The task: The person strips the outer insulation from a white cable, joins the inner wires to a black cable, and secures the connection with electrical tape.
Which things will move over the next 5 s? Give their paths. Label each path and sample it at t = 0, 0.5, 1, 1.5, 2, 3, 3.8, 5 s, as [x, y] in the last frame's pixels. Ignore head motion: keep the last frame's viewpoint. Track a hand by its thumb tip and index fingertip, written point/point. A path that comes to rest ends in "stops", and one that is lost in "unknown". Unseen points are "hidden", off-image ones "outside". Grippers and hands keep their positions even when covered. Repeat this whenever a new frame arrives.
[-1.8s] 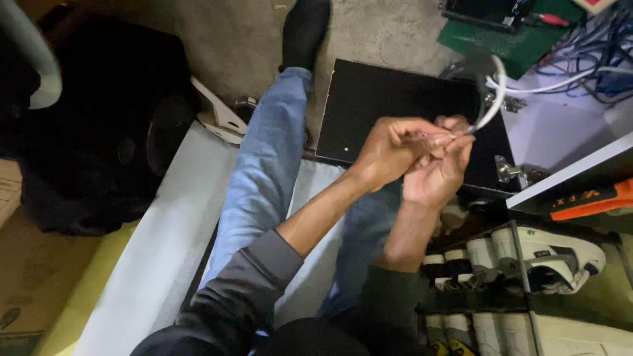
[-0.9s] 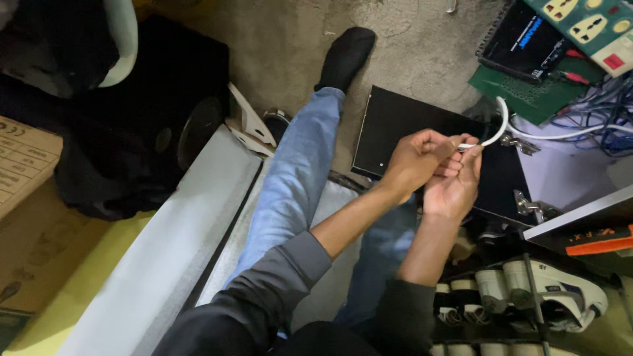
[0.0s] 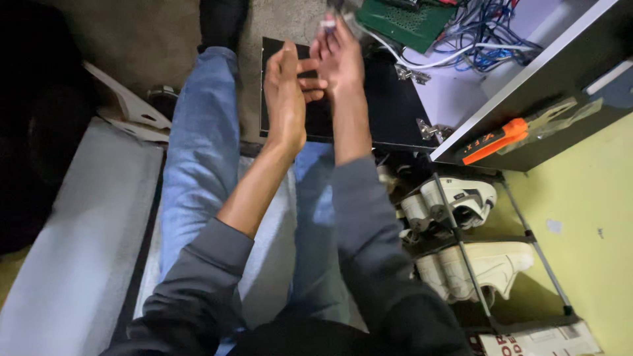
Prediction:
white cable with black plug: [386, 45] outside outside outside outside outside hidden hidden
left hand: [287, 49]/[298, 51] [282, 48]/[293, 46] [244, 76]/[269, 86] [77, 55]/[66, 48] outside unknown
right hand: [342, 19]/[330, 15] [354, 38]/[340, 34] [325, 122]/[316, 115] [271, 73]/[267, 64] outside unknown

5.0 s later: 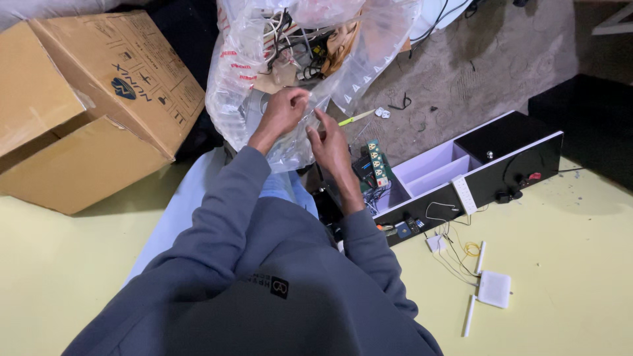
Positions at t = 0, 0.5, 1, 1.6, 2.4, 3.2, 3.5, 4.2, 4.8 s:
crumpled white paper: hidden hidden hidden hidden hidden hidden hidden [306, 71] [331, 107]
large clear plastic bag: [297, 74] [303, 68] [295, 67] [295, 75] [294, 79] [288, 83] [287, 84] [289, 74] [279, 59]
left hand: [306, 99]/[308, 92] [265, 75]/[262, 78] [260, 48]/[269, 54] [272, 57]/[274, 62] [301, 89]/[303, 92] [307, 87]/[300, 68] [304, 88]/[306, 90] [303, 81]/[298, 77] [320, 113]/[330, 109]
right hand: [309, 127]/[316, 108] [311, 128]/[317, 115] [316, 135]/[321, 123] [309, 121]/[308, 106] [323, 116]/[322, 119] [322, 118]/[323, 121] [323, 117]/[324, 120] [323, 114]/[323, 117] [338, 117]/[340, 105]

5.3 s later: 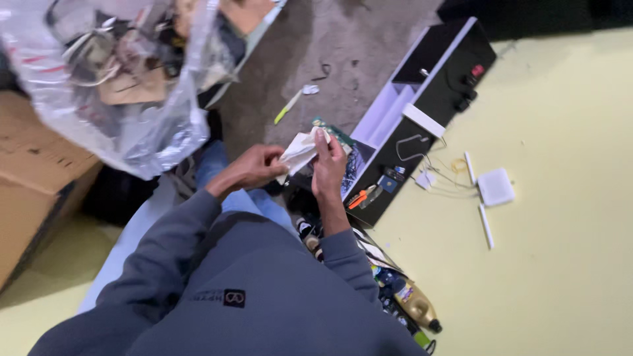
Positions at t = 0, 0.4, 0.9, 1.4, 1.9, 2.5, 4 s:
crumpled white paper: [301, 151] [359, 185] [343, 214] [325, 204] [311, 195] [330, 183] [302, 167]
left hand: [286, 170]/[285, 168] [335, 179]/[333, 181] [321, 202]/[317, 203] [307, 199]/[310, 182] [310, 169]/[310, 177] [319, 160]/[319, 157] [289, 140]/[284, 142]
right hand: [320, 133]/[313, 134] [393, 188]/[387, 185] [366, 216]/[368, 220] [340, 188]/[343, 190] [316, 183]/[318, 183] [335, 170]/[335, 167] [308, 162]/[304, 162]

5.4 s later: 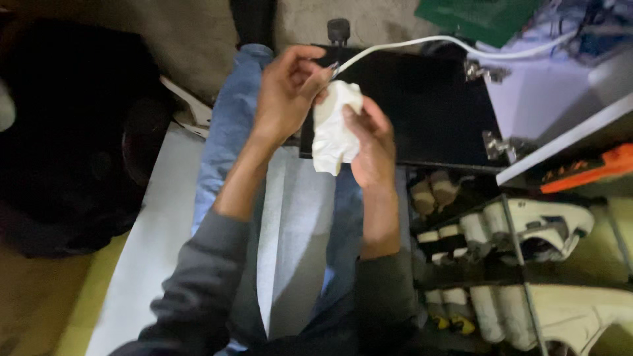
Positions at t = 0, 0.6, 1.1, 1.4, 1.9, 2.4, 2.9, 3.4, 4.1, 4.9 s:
white cable with black plug: [430, 40] outside stops
crumpled white paper: [335, 126] [353, 132] [303, 161] [183, 194] outside outside outside outside stops
left hand: [327, 75]/[321, 59] [297, 111]/[303, 94] [255, 211]/[256, 202] [128, 227]/[147, 218] outside outside unknown
right hand: [347, 112]/[345, 94] [351, 123]/[351, 106] [295, 185]/[302, 148] [37, 312]/[26, 288] unknown

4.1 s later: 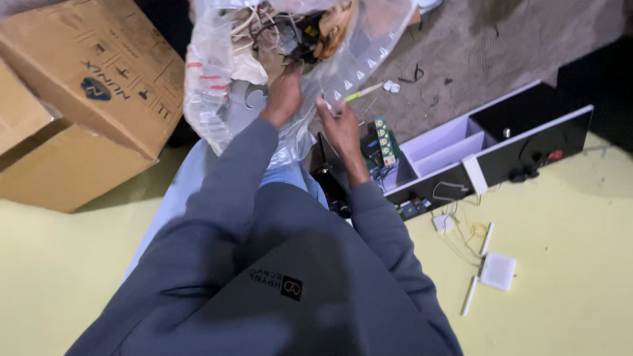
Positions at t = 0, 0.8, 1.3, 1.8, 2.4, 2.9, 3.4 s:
large clear plastic bag: [287, 69] [277, 75] [267, 69] [279, 57] stops
pinkish plastic wrapper: hidden hidden hidden hidden [318, 83] [279, 92] [247, 75]
tangle of spare cords: [262, 30] [262, 30] [262, 30] [221, 20] [255, 16] [255, 16] [260, 3]
left hand: [297, 82]/[303, 57] [273, 101]/[276, 100] [285, 79]/[281, 63] [286, 20]/[265, 14] [295, 92]/[298, 84] [270, 46]/[274, 33] outside
right hand: [319, 102]/[323, 109] [328, 107]/[333, 111] [317, 135]/[318, 134] [316, 153]/[317, 150] [335, 94]/[336, 86] [278, 108]/[294, 75] [255, 99]/[271, 63]

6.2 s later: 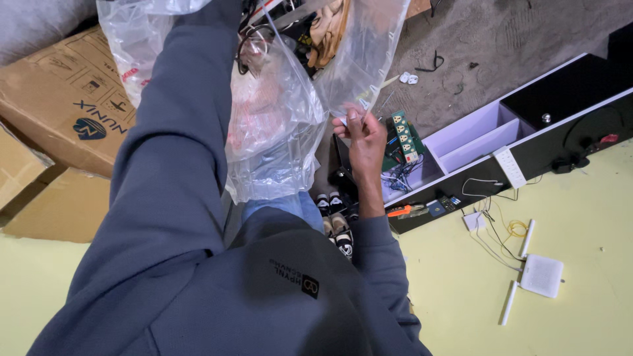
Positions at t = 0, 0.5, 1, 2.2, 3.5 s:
large clear plastic bag: [282, 79] [281, 81] [271, 79] [229, 55] [229, 55]
black electrical tape roll: hidden hidden hidden [437, 196] [419, 296]
right hand: [352, 111]/[344, 106] [352, 109]/[346, 103] [350, 105]/[357, 94] [439, 206]/[432, 203] [417, 286]/[411, 286]

